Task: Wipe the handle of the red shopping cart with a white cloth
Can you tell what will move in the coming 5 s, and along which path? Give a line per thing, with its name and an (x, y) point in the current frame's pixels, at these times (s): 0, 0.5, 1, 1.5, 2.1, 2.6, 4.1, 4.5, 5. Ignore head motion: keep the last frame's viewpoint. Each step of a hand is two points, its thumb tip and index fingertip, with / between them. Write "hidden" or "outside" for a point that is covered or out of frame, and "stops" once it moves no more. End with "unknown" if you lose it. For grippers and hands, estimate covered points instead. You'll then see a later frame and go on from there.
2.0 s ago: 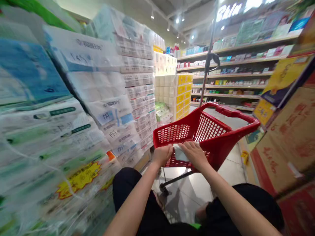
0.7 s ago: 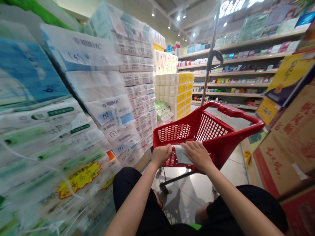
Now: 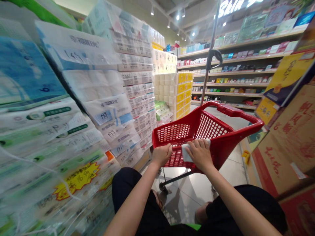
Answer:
white cloth: (190, 151) (201, 150) (181, 154) (206, 149) (205, 148) (186, 153) (180, 157) (189, 158) (195, 158)
left hand: (172, 147)/(170, 151) (170, 147)/(169, 151) (172, 148)/(171, 151) (170, 147)/(169, 151) (170, 147)/(168, 150) (170, 147)/(168, 150) (177, 150)/(177, 142) (189, 151)/(187, 151) (193, 150)/(191, 150)
right hand: (188, 148)/(188, 144) (202, 144)/(201, 141) (179, 152)/(179, 145) (207, 142)/(207, 141) (201, 143)/(203, 143) (188, 149)/(186, 143) (178, 158)/(173, 147) (205, 142)/(206, 144) (204, 143)/(206, 146)

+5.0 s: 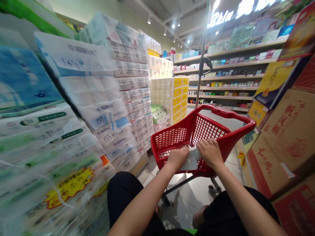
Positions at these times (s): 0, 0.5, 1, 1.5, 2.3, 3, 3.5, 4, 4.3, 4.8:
red shopping cart: (197, 139) (196, 139) (195, 137) (196, 139) (194, 138) (191, 137) (189, 139) stops
white cloth: (190, 161) (169, 165) (188, 160) (172, 165) (176, 168) (182, 166) (172, 168) (180, 170) (186, 172) (178, 165)
left hand: (187, 152)/(185, 152) (166, 163)/(166, 158) (191, 153)/(188, 149) (171, 164)/(169, 161) (172, 163)/(173, 161) (182, 165)/(180, 160) (172, 163)/(171, 160) (179, 165)/(175, 161) (186, 167)/(183, 164) (176, 161)/(175, 158)
right hand: (197, 145)/(200, 148) (196, 145)/(199, 148) (194, 143)/(198, 145) (200, 143)/(202, 146) (187, 150)/(187, 154) (187, 149)/(188, 154) (194, 151)/(195, 156) (188, 155)/(191, 160) (191, 160)/(191, 164) (193, 158)/(195, 162)

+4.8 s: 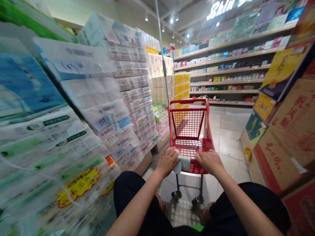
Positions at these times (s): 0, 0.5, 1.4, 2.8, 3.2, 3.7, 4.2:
red shopping cart: (190, 137) (189, 136) (189, 137) (190, 138) (190, 138) (188, 136) (183, 134)
white cloth: (182, 163) (190, 167) (168, 143) (182, 157) (183, 162) (182, 154) (189, 158)
left hand: (179, 159)/(179, 156) (189, 163)/(191, 156) (178, 151)/(182, 147) (190, 168)/(192, 163) (182, 155)/(185, 155) (183, 147)/(183, 147) (203, 163)/(200, 158)
right hand: (197, 155)/(200, 159) (196, 155)/(197, 157) (200, 155)/(202, 158) (203, 156)/(204, 161) (205, 157)/(206, 163) (207, 152)/(206, 155) (201, 152)/(201, 156)

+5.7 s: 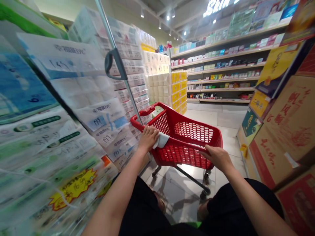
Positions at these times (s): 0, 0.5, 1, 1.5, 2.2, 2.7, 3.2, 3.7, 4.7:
white cloth: (160, 140) (186, 150) (191, 150) (186, 159) (185, 160) (186, 164) (167, 156) (173, 161) (196, 166)
left hand: (160, 135)/(160, 133) (190, 148)/(188, 144) (202, 152)/(199, 150) (189, 154)/(186, 154) (186, 152)/(186, 152) (190, 167)/(189, 162) (168, 154)/(169, 156) (187, 165)/(187, 155) (170, 155)/(169, 160)
right hand: (202, 151)/(208, 153) (197, 153)/(202, 154) (202, 157)/(199, 141) (197, 165)/(197, 152) (200, 164)/(208, 161) (196, 163)/(197, 161) (193, 159)/(194, 160) (183, 168)/(183, 155) (196, 161)/(189, 157)

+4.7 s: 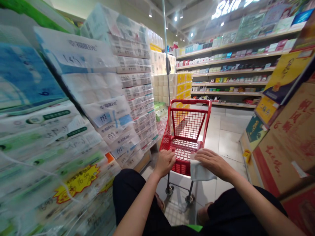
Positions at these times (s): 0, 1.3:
white cloth: (201, 169) (194, 160)
right hand: (201, 164)/(194, 160) (179, 161)/(182, 161)

